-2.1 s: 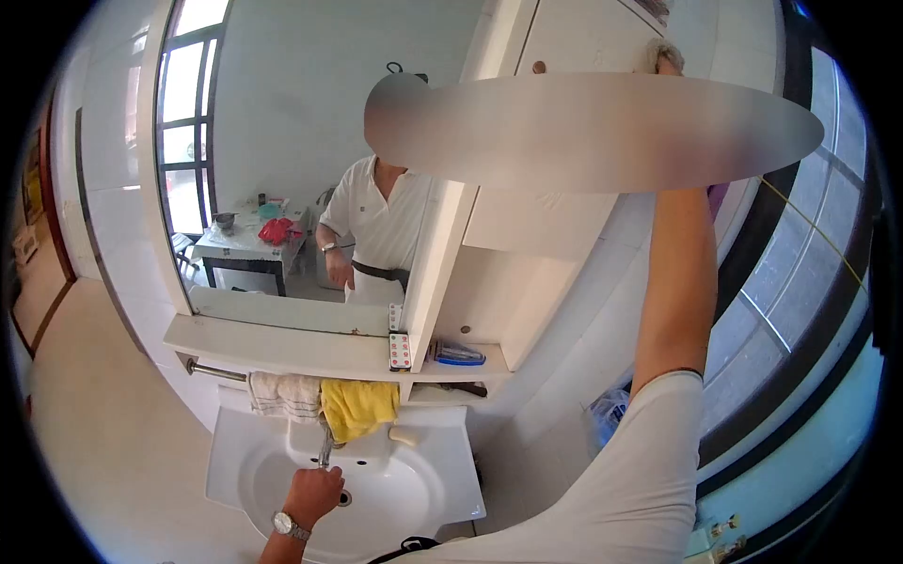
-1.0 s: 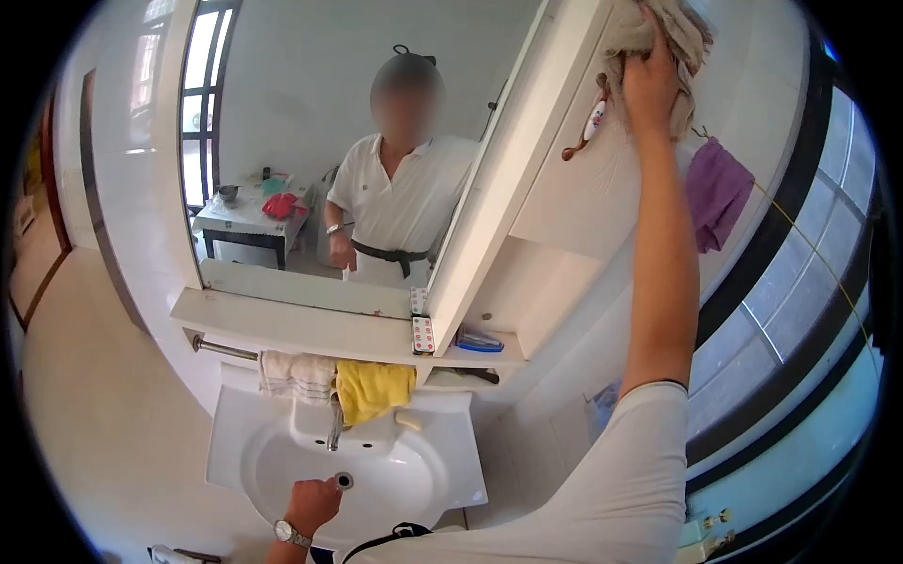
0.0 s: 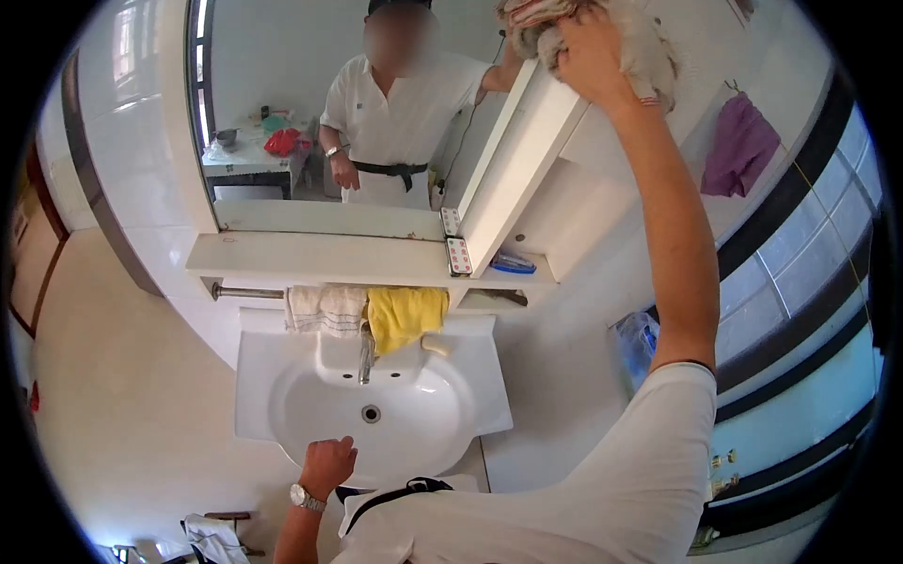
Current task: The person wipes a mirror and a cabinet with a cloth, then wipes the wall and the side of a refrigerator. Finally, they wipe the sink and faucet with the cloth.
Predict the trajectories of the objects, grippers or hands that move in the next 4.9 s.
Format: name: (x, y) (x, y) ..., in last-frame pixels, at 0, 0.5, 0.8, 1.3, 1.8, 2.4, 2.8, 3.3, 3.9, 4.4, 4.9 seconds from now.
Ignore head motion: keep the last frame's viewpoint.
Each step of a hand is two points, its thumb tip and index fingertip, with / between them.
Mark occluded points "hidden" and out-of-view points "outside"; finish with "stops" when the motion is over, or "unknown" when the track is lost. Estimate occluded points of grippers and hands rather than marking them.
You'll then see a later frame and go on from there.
beige cleaning cloth: (607, 42) (528, 155) (503, 216) (559, 162) (662, 135) (658, 175) (618, 214) (571, 267) (563, 301) (584, 113) (487, 167)
left hand: (355, 449)/(345, 449) (335, 472)/(326, 471) (332, 476)/(322, 474) (367, 461)/(357, 459) (393, 451)/(381, 449) (373, 461)/(362, 457) (376, 454)/(365, 452) (371, 457)/(361, 454) (361, 470)/(351, 467) unknown
right hand: (559, 40)/(566, 19) (508, 170)/(503, 151) (490, 224)/(486, 212) (559, 177)/(557, 151) (677, 82)/(682, 74) (651, 172)/(676, 158) (610, 209)/(649, 202) (569, 265)/(602, 252) (576, 292)/(592, 282) (603, 95)/(600, 57) (502, 180)/(499, 164)

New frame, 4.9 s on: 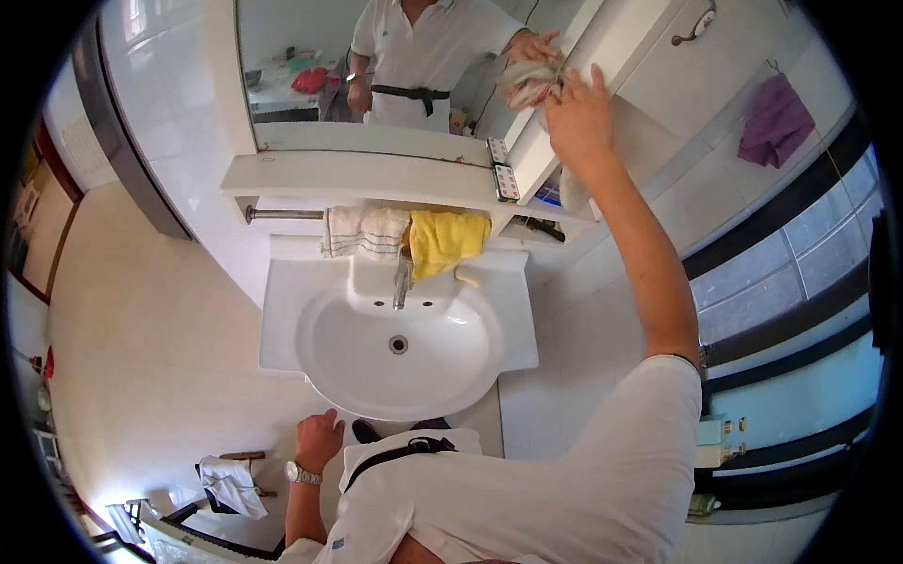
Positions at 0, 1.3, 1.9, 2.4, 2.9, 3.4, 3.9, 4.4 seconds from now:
beige cleaning cloth: (547, 96) (455, 165) (325, 163) (240, 194) (219, 173) (246, 181) (309, 175) (276, 203)
left hand: (342, 421)/(332, 418) (310, 405)/(302, 405) (252, 411)/(244, 411) (224, 418)/(218, 419) (226, 419)/(220, 417) (226, 413)/(221, 412) (230, 416)/(224, 413) (233, 418)/(226, 416)
right hand: (562, 109)/(558, 95) (446, 186)/(460, 164) (320, 179)/(326, 155) (244, 210)/(245, 183) (216, 188)/(212, 168) (258, 193)/(250, 164) (324, 160)/(328, 142) (306, 202)/(286, 172)

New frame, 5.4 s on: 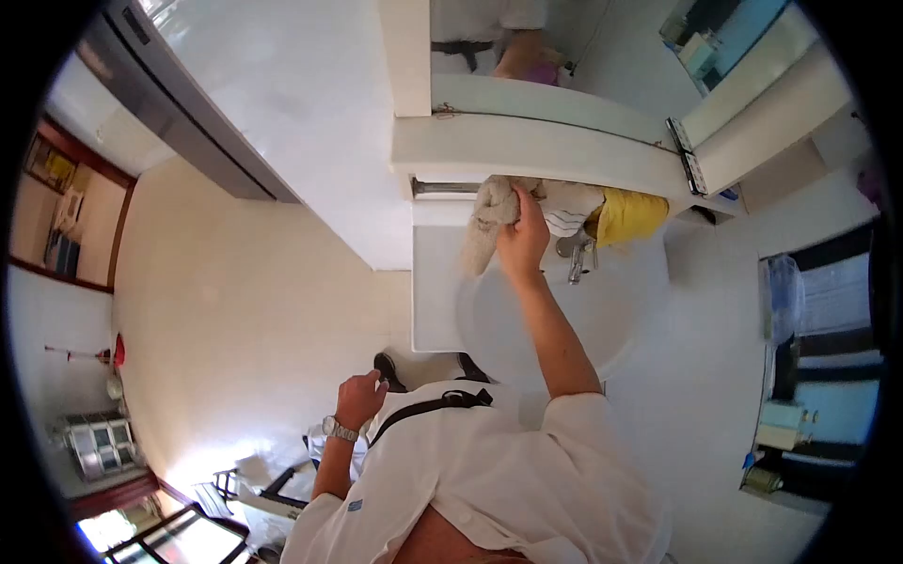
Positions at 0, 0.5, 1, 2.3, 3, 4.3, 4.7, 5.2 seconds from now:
beige cleaning cloth: (491, 214) (418, 216) (548, 204) (564, 186) (541, 155) outside outside hidden
left hand: (387, 381)/(377, 379) (316, 371)/(309, 365) (337, 364)/(327, 359) (348, 355)/(341, 346) (340, 359)/(332, 353) (287, 375)/(282, 369) (288, 370)/(281, 367) (301, 335)/(296, 328)
right hand: (511, 213)/(517, 184) (459, 209)/(452, 177) (553, 208)/(552, 181) (613, 196)/(622, 182) (549, 188)/(538, 136) outside unknown

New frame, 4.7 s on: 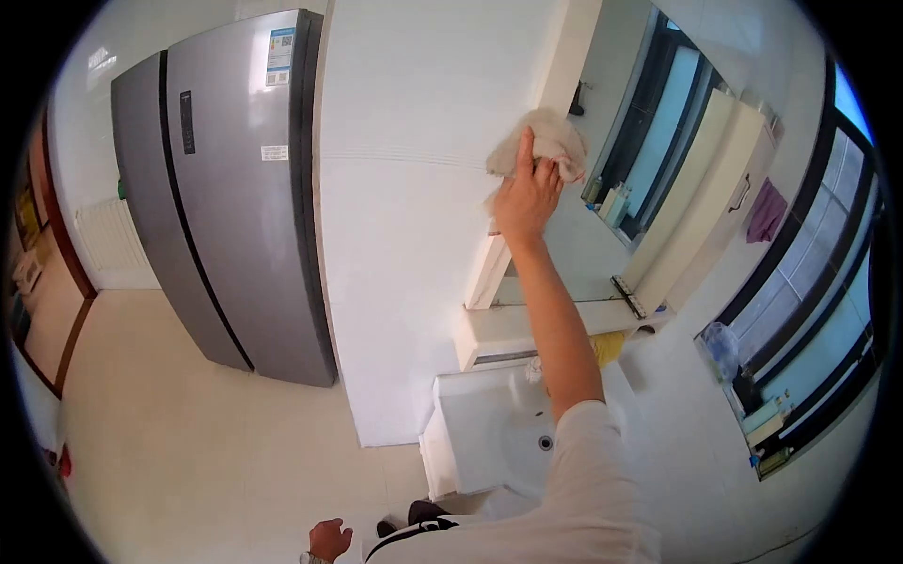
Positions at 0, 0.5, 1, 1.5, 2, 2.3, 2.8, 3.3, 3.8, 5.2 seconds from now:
beige cleaning cloth: (539, 147) (576, 9) (580, 9) (390, 87) outside outside (332, 108) (463, 111) (470, 209) (317, 135)
left hand: (351, 527)/(339, 525) (364, 492)/(354, 488) (336, 474)/(326, 472) (300, 484)/(293, 477) (323, 456)/(316, 452) (318, 466)/(309, 465) (301, 470)/(293, 468) (287, 483)/(280, 479) (301, 475)/(295, 469) (271, 529)/(269, 529)
right hand: (515, 171)/(530, 129) outside outside (374, 120)/(362, 88) outside outside (315, 139)/(315, 100) (429, 123)/(470, 85) (432, 213)/(469, 194) (305, 162)/(304, 150)

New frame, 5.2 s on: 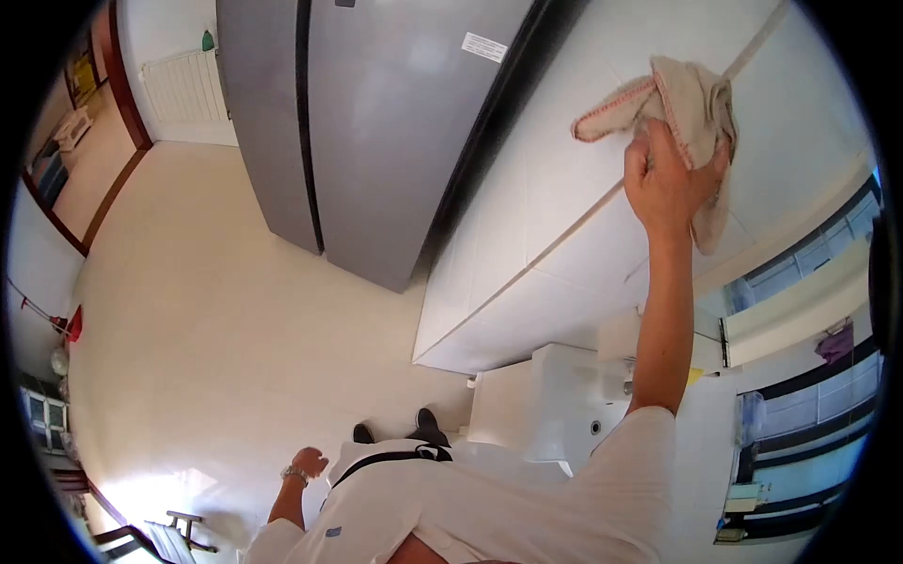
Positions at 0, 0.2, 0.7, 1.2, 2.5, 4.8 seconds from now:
beige cleaning cloth: (680, 124) (658, 136) (647, 166) (639, 155) outside (582, 185)
left hand: (325, 456)/(319, 454) (316, 474)/(313, 481) (321, 365)/(318, 373) (327, 309)/(327, 305) (321, 253)/(316, 257) (280, 262)/(276, 265)
right hand: (643, 137)/(647, 121) (629, 152)/(643, 127) (617, 191)/(638, 164) (609, 177)/(619, 163) outside (550, 184)/(563, 178)

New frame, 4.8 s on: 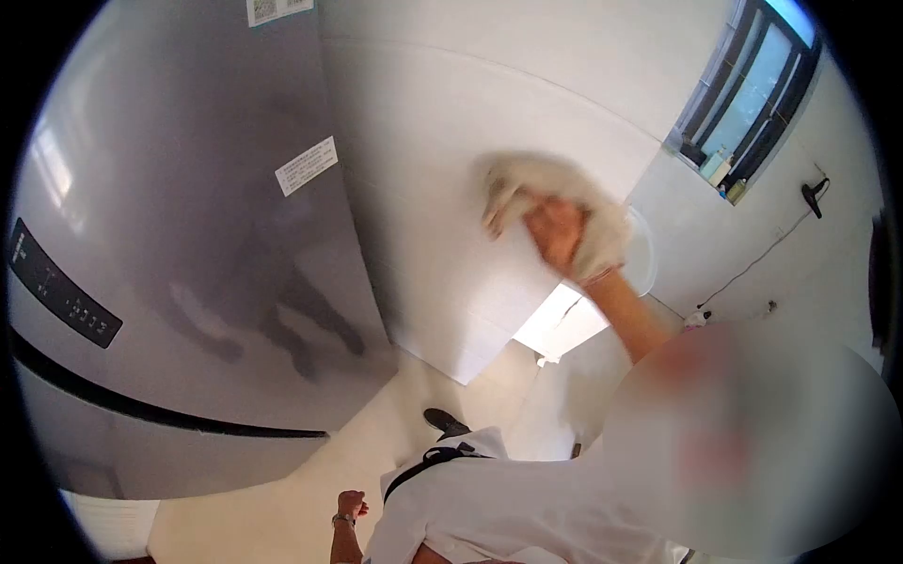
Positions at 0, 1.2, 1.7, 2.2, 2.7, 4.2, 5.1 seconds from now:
beige cleaning cloth: (560, 197) (389, 217) (362, 66) (325, 92) (348, 123) hidden (437, 145)
left hand: (363, 489)/(363, 493) (381, 504)/(379, 505) (328, 414)/(325, 413) (274, 318)/(268, 323) (267, 303)/(266, 332) (265, 310)/(267, 329) (277, 303)/(276, 319)
right hand: (535, 221)/(534, 205) (373, 219)/(364, 208) (369, 70)/(358, 54) (334, 91)/(315, 82) (341, 124)/(331, 111) (346, 228)/(342, 219) (452, 195)/(439, 161)

